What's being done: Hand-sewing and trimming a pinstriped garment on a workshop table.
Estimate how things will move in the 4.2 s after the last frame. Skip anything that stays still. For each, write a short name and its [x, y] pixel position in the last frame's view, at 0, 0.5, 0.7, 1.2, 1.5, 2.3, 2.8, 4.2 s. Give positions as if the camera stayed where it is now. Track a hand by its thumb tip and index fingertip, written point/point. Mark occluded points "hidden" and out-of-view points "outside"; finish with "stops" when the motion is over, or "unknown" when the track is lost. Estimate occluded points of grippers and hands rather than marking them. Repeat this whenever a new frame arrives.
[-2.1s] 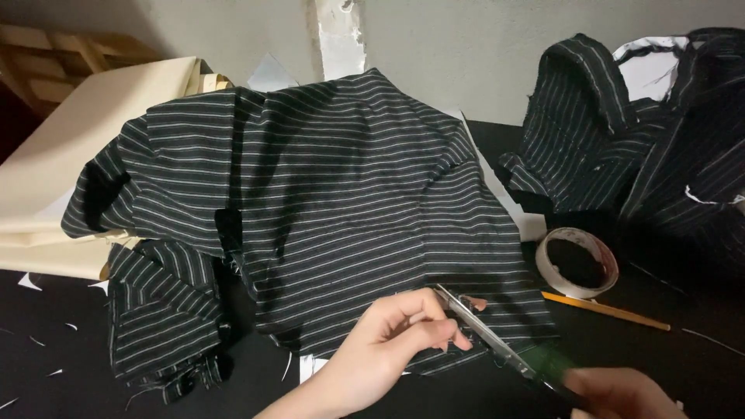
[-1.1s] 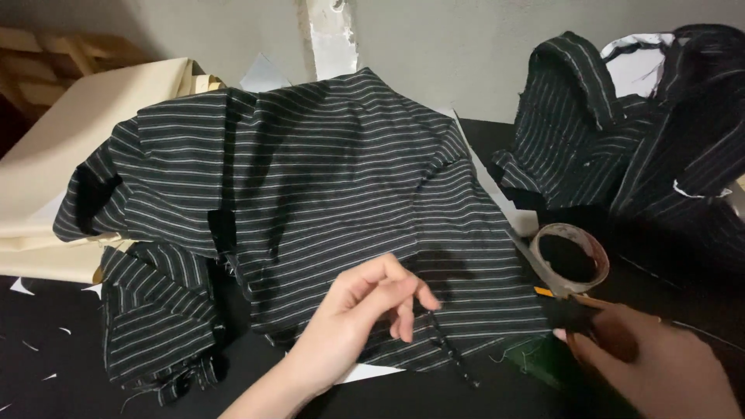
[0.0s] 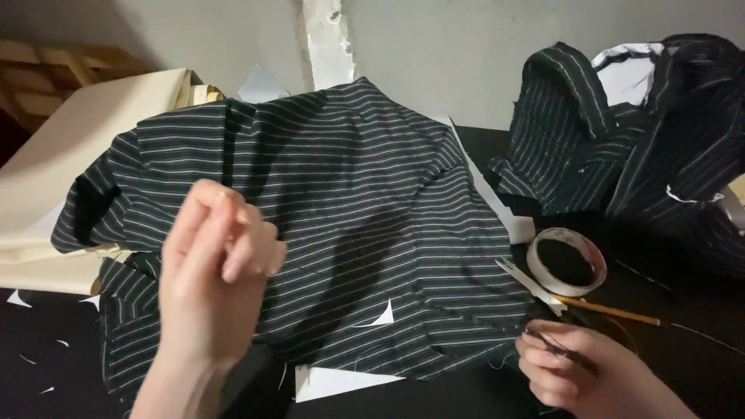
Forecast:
long narrow pinstriped strip: [556, 347] [488, 344] [488, 344] [488, 344] [488, 344] [532, 361] [558, 371] [549, 335]
sewing needle with thread: hidden [138, 124] [80, 140] [369, 328] hidden hidden hidden hidden
left hand: [228, 202]/[238, 228] [135, 163]/[146, 189] [80, 177]/[109, 197] [360, 345]/[352, 335] [365, 308]/[356, 327] [521, 288]/[519, 340] [563, 326]/[537, 362] [479, 307]/[481, 309]
right hand: [540, 330]/[556, 348] [546, 377]/[554, 392] [561, 368]/[536, 356] [607, 349]/[584, 349] [599, 365]/[594, 380] [492, 390]/[474, 338] [551, 400]/[533, 382] [541, 329]/[514, 366]

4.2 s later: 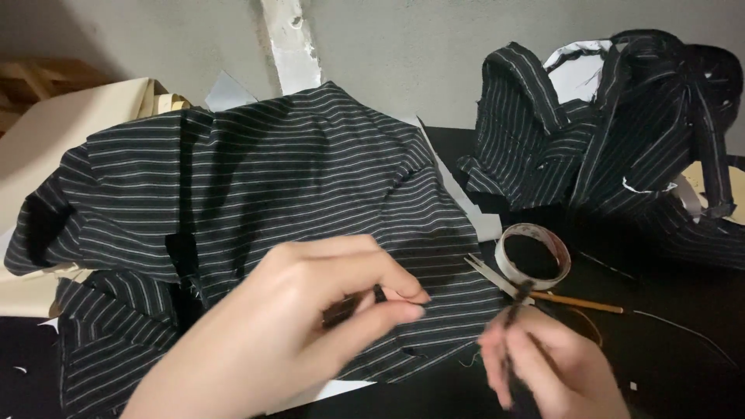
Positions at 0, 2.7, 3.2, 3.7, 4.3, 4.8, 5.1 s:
long narrow pinstriped strip: [509, 332] [488, 385] [483, 377] [495, 371] stops
right hand: [503, 325]/[479, 364] outside outside outside outside outside outside

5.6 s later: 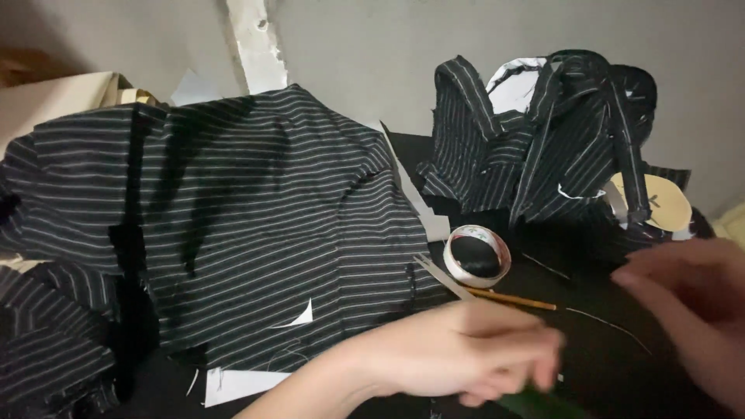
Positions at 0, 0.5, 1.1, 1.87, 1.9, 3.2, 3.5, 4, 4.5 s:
left hand: [557, 340]/[539, 391] [434, 237]/[428, 290] [350, 174]/[368, 202] [377, 178]/[379, 242] [375, 179]/[374, 242] [336, 147]/[361, 205] [335, 139]/[347, 202] [329, 135]/[342, 196] [288, 114]/[306, 164]
right hand: [622, 283]/[633, 253] [549, 262]/[543, 252] [401, 353]/[390, 351] [455, 251]/[452, 247] [451, 248]/[449, 243] [395, 311]/[448, 312] [394, 341]/[445, 329] [403, 307]/[461, 330] [422, 300]/[470, 324]

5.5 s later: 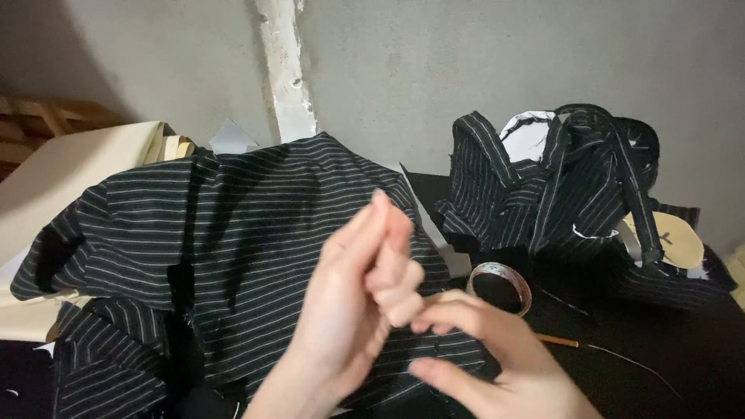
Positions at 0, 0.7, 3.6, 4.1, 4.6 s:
short narrow pinstriped strip: hidden hidden [452, 317] [477, 328] [473, 324]
left hand: [384, 198]/[405, 248] [446, 252]/[444, 297] [500, 321]/[502, 288] [515, 333]/[501, 320] [520, 347]/[483, 324]
right hand: [417, 372]/[411, 323] [444, 370]/[439, 289] [660, 335]/[618, 351] [631, 335]/[614, 379] unknown

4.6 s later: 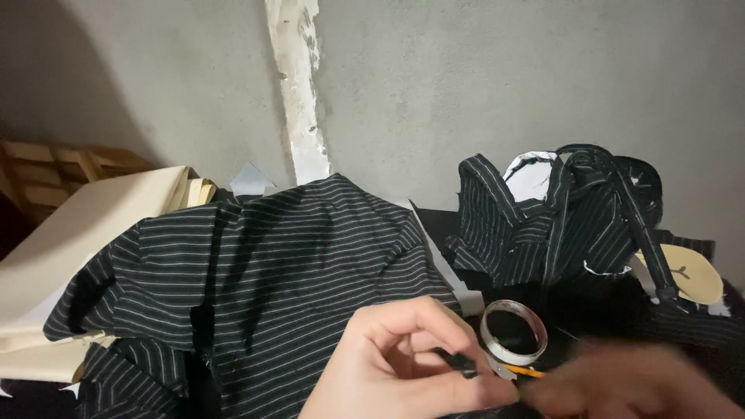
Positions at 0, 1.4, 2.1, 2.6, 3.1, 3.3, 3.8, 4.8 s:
short narrow pinstriped strip: [462, 364] outside outside [518, 414] [480, 401] [519, 393] [545, 369] [535, 358]
left hand: [507, 387]/[471, 365] outside [489, 417]/[492, 413] [477, 398]/outside [479, 397]/[482, 405] [492, 388]/outside [524, 386]/outside [474, 383]/[522, 359]

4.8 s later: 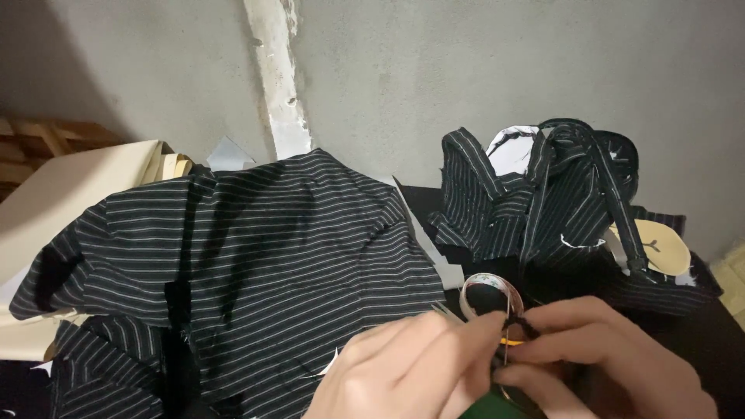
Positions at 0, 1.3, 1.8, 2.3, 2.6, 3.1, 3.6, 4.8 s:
short narrow pinstriped strip: [516, 328] [454, 363] outside [377, 418] [426, 418] outside [430, 415] outside
sewing needle with thread: [508, 328] hidden hidden hidden hidden [456, 414] [439, 416] outside
left hand: [455, 354]/[504, 330] [475, 368]/[486, 367] outside outside/[422, 415] outside/[425, 401] outside/[425, 405] outside outside

